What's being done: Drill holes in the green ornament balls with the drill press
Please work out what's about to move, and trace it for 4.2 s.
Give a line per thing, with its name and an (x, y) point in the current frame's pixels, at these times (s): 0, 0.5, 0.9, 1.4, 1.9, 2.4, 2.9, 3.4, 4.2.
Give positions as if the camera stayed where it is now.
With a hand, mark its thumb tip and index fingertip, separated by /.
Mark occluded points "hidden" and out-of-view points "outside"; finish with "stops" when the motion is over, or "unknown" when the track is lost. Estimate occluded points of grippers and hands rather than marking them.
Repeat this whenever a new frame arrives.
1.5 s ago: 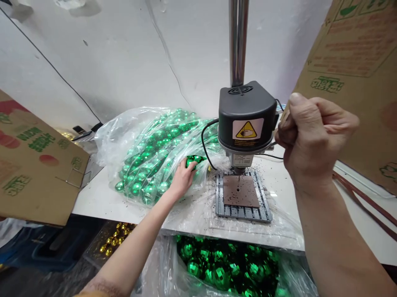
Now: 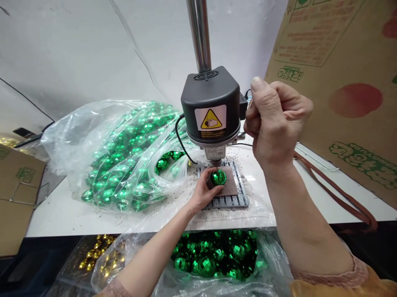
drill press feed lever: (249, 125) (250, 134) (248, 146) (245, 147) (246, 151) (245, 132) (243, 132) (243, 130) (248, 132)
green faceted ornament ball: (218, 177) (219, 177) (220, 177) (220, 178) (219, 178) (212, 185) hidden hidden hidden
green faceted ornament ball: hidden hidden hidden hidden hidden hidden hidden (168, 160) (209, 173)
left hand: (223, 185)/(217, 170) (224, 183)/(217, 170) (225, 184)/(217, 171) (225, 184)/(217, 171) (225, 185)/(217, 171) (218, 190)/(211, 179) (179, 197)/(189, 194) (168, 167)/(172, 158) (210, 174)/(206, 165)
right hand: (254, 78)/(254, 116) (273, 92)/(257, 134) (272, 129)/(259, 163) (266, 141)/(256, 167) (264, 171)/(255, 181) (257, 87)/(253, 123) (258, 91)/(250, 121) (261, 90)/(251, 123) (265, 88)/(256, 125)

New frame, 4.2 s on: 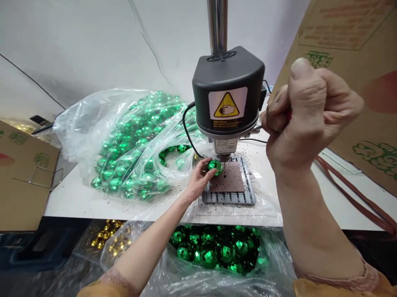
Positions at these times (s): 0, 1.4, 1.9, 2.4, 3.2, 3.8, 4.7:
drill press feed lever: (268, 122) (261, 139) (261, 141) (261, 142) (266, 120) (263, 122) (263, 118)
green faceted ornament ball: (215, 167) (225, 173) (225, 173) (226, 173) (220, 194) hidden hidden
left hand: (216, 168)/(212, 159) (231, 179)/(224, 165) (230, 179)/(223, 166) (230, 179)/(224, 166) (229, 202)/(221, 187) (212, 218)/(218, 217) (178, 141)/(182, 143)
right hand: (297, 66)/(278, 114) (290, 122)/(270, 154) (289, 139)/(271, 158) (266, 150)/(274, 169) (284, 70)/(276, 114) (286, 75)/(274, 115) (286, 75)/(273, 117)

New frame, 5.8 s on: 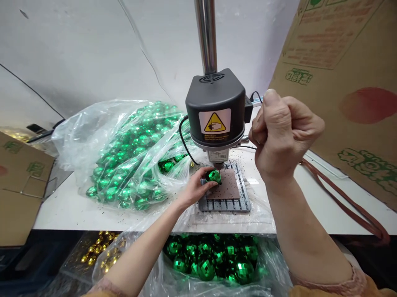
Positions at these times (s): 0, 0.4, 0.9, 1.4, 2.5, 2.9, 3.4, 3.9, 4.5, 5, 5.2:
drill press feed lever: (255, 134) (255, 134) (253, 138) (251, 147) (249, 152) (251, 137) (250, 138) (248, 137) (251, 136) (257, 138) (258, 136)
green faceted ornament ball: (213, 177) (218, 179) (220, 180) (221, 181) (221, 180) (214, 184) hidden hidden hidden hidden hidden
green faceted ornament ball: hidden hidden hidden hidden hidden hidden hidden hidden (191, 176) (212, 177) (214, 178)
left hand: (217, 181)/(214, 169) (224, 186)/(218, 171) (226, 189)/(219, 173) (226, 189)/(219, 173) (226, 190)/(219, 174) (222, 192)/(212, 178) (233, 290)/(240, 266) (170, 170)/(176, 163) (186, 168)/(195, 167) (216, 181)/(213, 167) (220, 182)/(214, 169)
right hand: (268, 95)/(259, 133) (267, 96)/(263, 134) (267, 104)/(261, 141) (272, 142)/(269, 170) (258, 172)/(267, 189) (264, 97)/(267, 135) (271, 97)/(270, 134) (270, 99)/(266, 138) (270, 101)/(267, 138) (273, 105)/(268, 139) (275, 107)/(267, 139)

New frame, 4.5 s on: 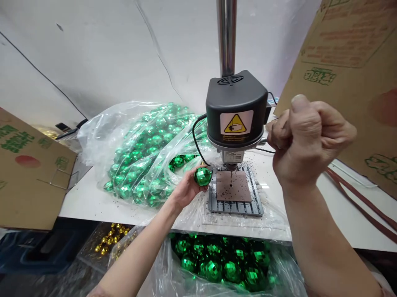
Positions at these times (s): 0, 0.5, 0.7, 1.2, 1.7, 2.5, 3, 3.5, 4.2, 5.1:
drill press feed lever: (272, 137) (279, 138) (281, 137) (279, 137) (273, 146) (270, 151) (272, 145) (274, 139) (271, 135) (273, 135)
green faceted ornament ball: (203, 176) (223, 177) (225, 179) (231, 181) (232, 182) (232, 182) (232, 181) (235, 278) hidden hidden
left hand: (198, 167)/(206, 167) (228, 182)/(224, 168) (232, 183)/(225, 170) (238, 189)/(233, 173) (237, 189)/(231, 173) (237, 189)/(231, 174) (238, 189)/(230, 173) outside/(244, 266) (183, 174)/(192, 171) (217, 180)/(213, 171)
right hand: (295, 101)/(289, 139) (301, 105)/(290, 141) (304, 108)/(290, 140) (301, 107)/(280, 135) (297, 131)/(293, 166) (284, 162)/(295, 182) unknown

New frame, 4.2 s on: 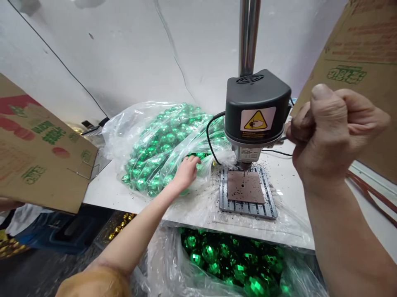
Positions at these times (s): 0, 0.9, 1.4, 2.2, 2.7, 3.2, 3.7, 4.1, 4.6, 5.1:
drill press feed lever: (292, 132) (295, 132) (299, 132) (297, 122) (295, 140) (291, 147) (289, 149) (289, 151) (294, 139) (291, 137)
green faceted ornament ball: hidden (222, 178) (234, 176) (244, 180) (244, 181) (245, 181) (244, 182) (245, 181) (233, 247) hidden
left hand: (195, 171)/(204, 168) (229, 178)/(224, 170) (236, 175)/(232, 167) (248, 188)/(241, 173) (249, 188)/(242, 173) (249, 188)/(243, 174) (249, 188)/(242, 174) (249, 188)/(242, 174) (238, 258)/(237, 235) (203, 200)/(213, 199)
right hand: (317, 91)/(310, 127) (321, 87)/(313, 128) (320, 87)/(310, 127) (310, 65)/(306, 111) (319, 114)/(314, 154) (307, 148)/(320, 174) (303, 159)/(316, 181) (300, 161)/(314, 185) (324, 96)/(320, 133) (321, 99)/(318, 135)

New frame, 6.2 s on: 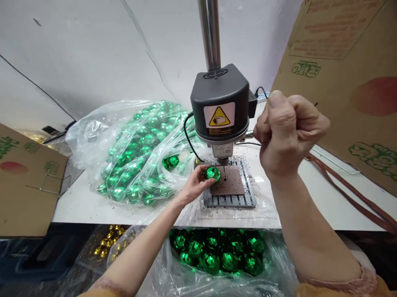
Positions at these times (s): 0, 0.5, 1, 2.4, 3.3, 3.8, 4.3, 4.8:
drill press feed lever: (259, 132) (262, 131) (261, 131) (256, 144) (257, 134) (256, 134) (253, 133) (254, 131)
green faceted ornament ball: (212, 174) (221, 173) (225, 176) (226, 176) (214, 261) hidden hidden hidden
green faceted ornament ball: (172, 162) (172, 162) (172, 162) (172, 162) (172, 162) (172, 162) (177, 161) (196, 173)
left hand: (216, 179)/(212, 167) (225, 179)/(220, 166) (231, 181)/(224, 168) (231, 182)/(223, 169) (220, 277)/(221, 250) (196, 255)/(196, 238) (179, 165)/(184, 159) (194, 169)/(197, 164)
right hand: (271, 96)/(273, 134) (271, 95)/(275, 135) (273, 97)/(277, 134) (267, 156)/(273, 173) (273, 88)/(275, 124) (271, 92)/(275, 127) (271, 95)/(271, 129) (274, 94)/(272, 129)

